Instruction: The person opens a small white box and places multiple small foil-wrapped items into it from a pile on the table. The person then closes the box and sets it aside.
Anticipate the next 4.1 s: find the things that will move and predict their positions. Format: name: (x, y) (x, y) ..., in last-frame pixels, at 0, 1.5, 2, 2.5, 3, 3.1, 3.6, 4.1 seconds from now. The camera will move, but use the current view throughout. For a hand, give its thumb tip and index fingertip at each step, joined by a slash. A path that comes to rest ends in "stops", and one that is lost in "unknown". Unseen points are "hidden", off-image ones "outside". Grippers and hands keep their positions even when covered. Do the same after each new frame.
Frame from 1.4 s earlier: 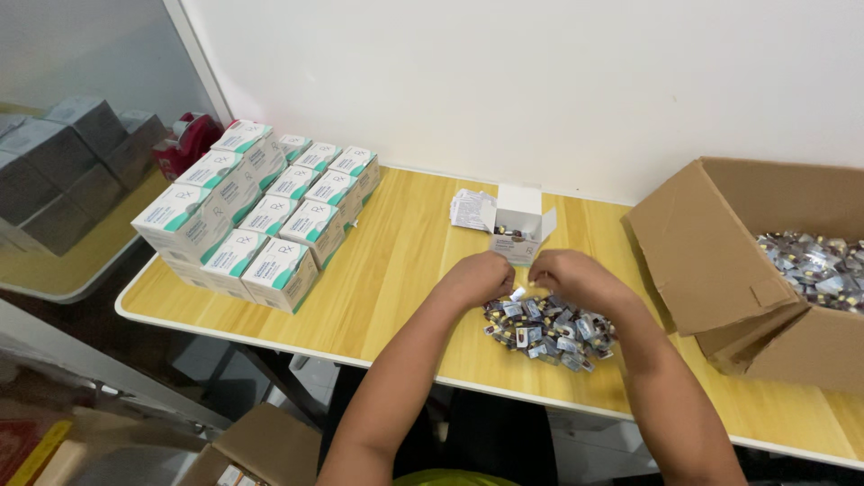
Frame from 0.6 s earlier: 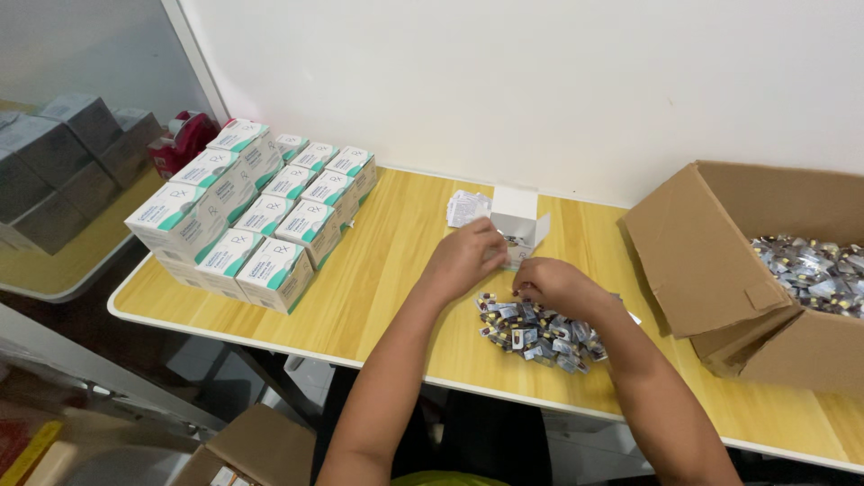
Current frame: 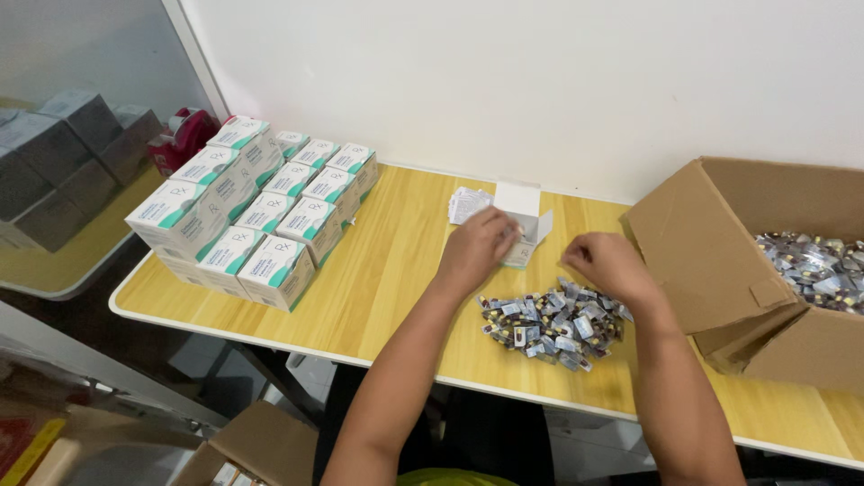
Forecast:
left hand: (516, 239)/(513, 229) (517, 231)/(510, 229) (502, 296)/(497, 290) (526, 261)/(522, 257) (490, 284)/(492, 286) (495, 282)/(495, 283) (501, 270)/(503, 267) (513, 259)/(508, 251)
right hand: (565, 261)/(569, 255) (559, 287)/(548, 286) (566, 300)/(561, 296) (549, 228)/(553, 214) (538, 297)/(535, 296) (538, 303)/(531, 294) (534, 303)/(530, 300) (537, 247)/(533, 243)

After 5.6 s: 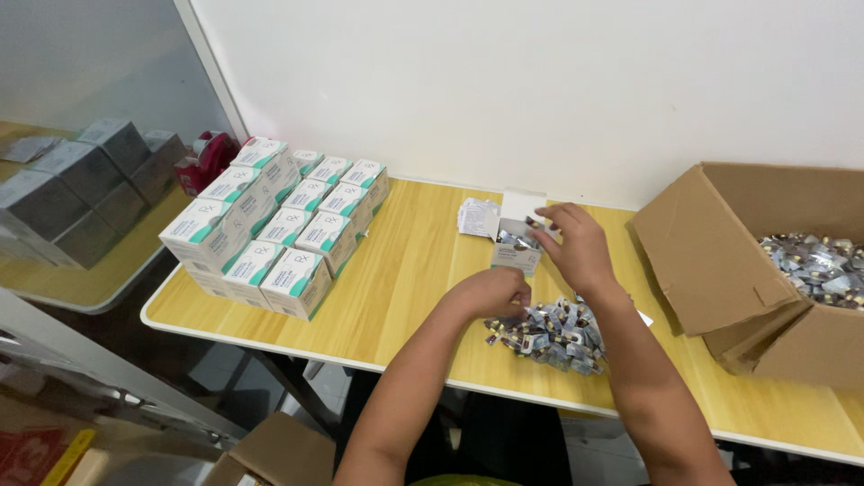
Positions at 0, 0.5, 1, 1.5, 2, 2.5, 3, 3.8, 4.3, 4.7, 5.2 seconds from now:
small foil-wrapped packet: hidden hidden hidden hidden (490, 309) (496, 239) hidden hidden hidden hidden hidden
left hand: (523, 316)/(523, 308) (518, 290)/(516, 285) (503, 310)/(506, 304) (518, 269)/(516, 257) (490, 308)/(492, 303) (511, 239)/(508, 227) (498, 326)/(496, 314) (497, 313)/(486, 300) (515, 265)/(509, 259) (497, 293)/(506, 289) (492, 296)/(498, 292)
right hand: (536, 235)/(540, 216) (550, 306)/(540, 295) (535, 235)/(536, 225) (532, 309)/(533, 304) (531, 311)/(532, 307) (526, 293)/(520, 289) (533, 278)/(528, 275) (522, 321)/(522, 315) (534, 259)/(532, 253) (528, 307)/(527, 311) (549, 276)/(550, 273)

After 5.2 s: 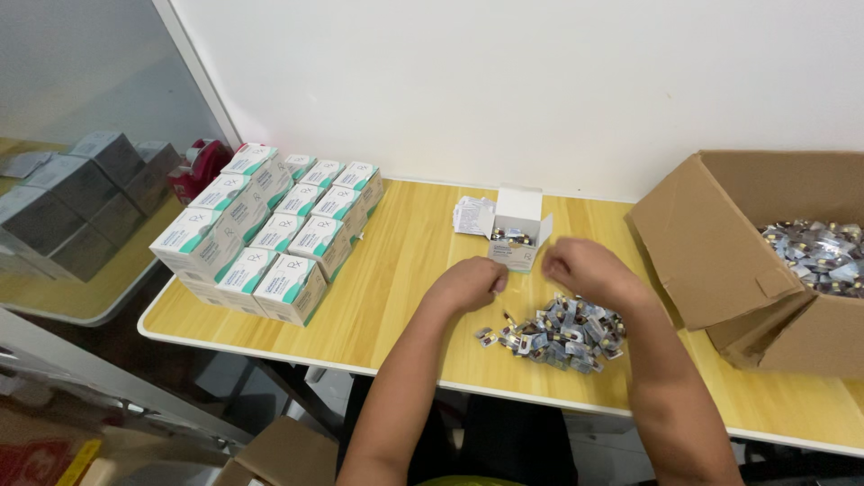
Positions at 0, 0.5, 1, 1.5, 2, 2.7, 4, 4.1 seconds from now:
left hand: (489, 292)/(495, 288) (523, 268)/(521, 263) (530, 309)/(522, 302) (527, 253)/(519, 241) (523, 254)/(521, 251) (497, 272)/(489, 268) (494, 323)/(490, 305) (490, 327)/(489, 306)
right hand: (546, 271)/(547, 268) (559, 289)/(554, 285) (561, 275)/(563, 270) (553, 263)/(553, 257) (553, 290)/(551, 286) (509, 319)/(511, 307) (525, 230)/(531, 213) (531, 231)/(536, 219)

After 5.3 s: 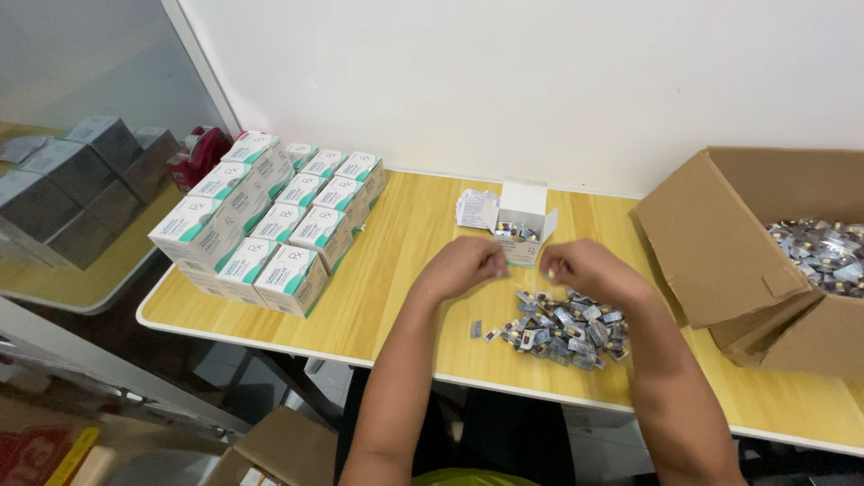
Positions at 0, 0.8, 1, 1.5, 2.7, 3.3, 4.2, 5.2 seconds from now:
left hand: (496, 269)/(496, 269) (519, 277)/(517, 271) (516, 239)/(515, 224) (525, 290)/(521, 289) (506, 263)/(497, 254) (520, 240)/(518, 221) (545, 311)/(543, 299) (472, 324)/(464, 306)
right hand: (555, 276)/(546, 270) (551, 288)/(549, 279) (548, 294)/(548, 291) (552, 277)/(554, 278) (535, 242)/(539, 234) (549, 303)/(554, 297) (571, 292)/(573, 290) (536, 276)/(538, 271)

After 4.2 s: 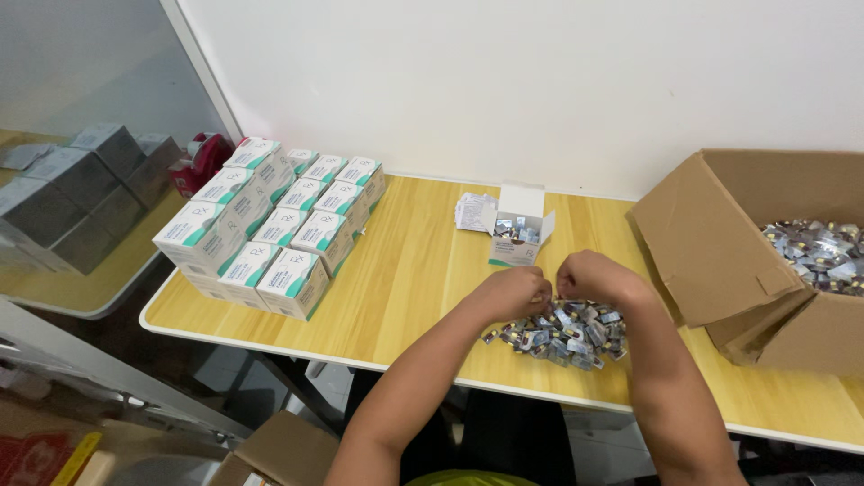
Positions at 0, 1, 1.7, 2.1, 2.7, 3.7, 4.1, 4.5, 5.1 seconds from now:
small foil-wrapped packet: hidden (476, 332) (516, 215) hidden hidden hidden hidden hidden hidden
left hand: (546, 312)/(543, 300) (473, 324)/(465, 307) (521, 222)/(521, 213) (522, 319)/(527, 308) (542, 284)/(544, 275) (555, 319)/(545, 307) (544, 267)/(536, 261) (565, 302)/(561, 289) (583, 309)/(573, 303)
right hand: (571, 293)/(573, 291) (536, 277)/(539, 273) (537, 311)/(532, 304) (569, 260)/(564, 251) (566, 236)/(569, 218) (568, 246)/(573, 244) (612, 295)/(606, 283) (595, 291)/(594, 289) (598, 255)/(599, 246)

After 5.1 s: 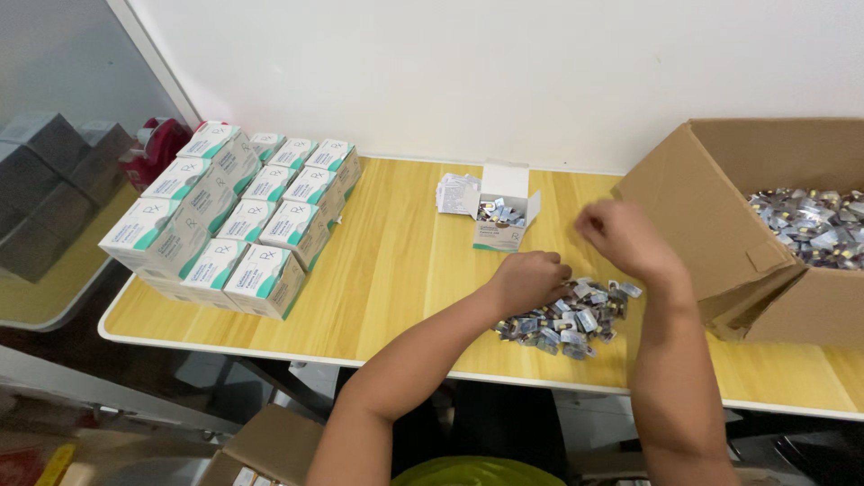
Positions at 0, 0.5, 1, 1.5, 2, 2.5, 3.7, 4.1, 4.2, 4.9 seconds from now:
small foil-wrapped packet: hidden hidden hidden hidden hidden hidden hidden (556, 292) (552, 275) hidden
left hand: (569, 292)/(558, 285) (554, 276)/(545, 276) (538, 234)/(531, 237) (549, 284)/(549, 274) (537, 235)/(534, 231) (567, 299)/(568, 292) (561, 305)/(559, 298) (551, 289)/(547, 284) (545, 272)/(537, 266) (551, 298)/(546, 288)
right hand: (583, 234)/(583, 226) (580, 276)/(581, 272) (558, 191)/(561, 186) (578, 287)/(578, 270) (558, 201)/(562, 191) (587, 278)/(585, 271) (594, 291)/(593, 273) (576, 285)/(573, 277) (579, 288)/(578, 276) (539, 210)/(545, 190)

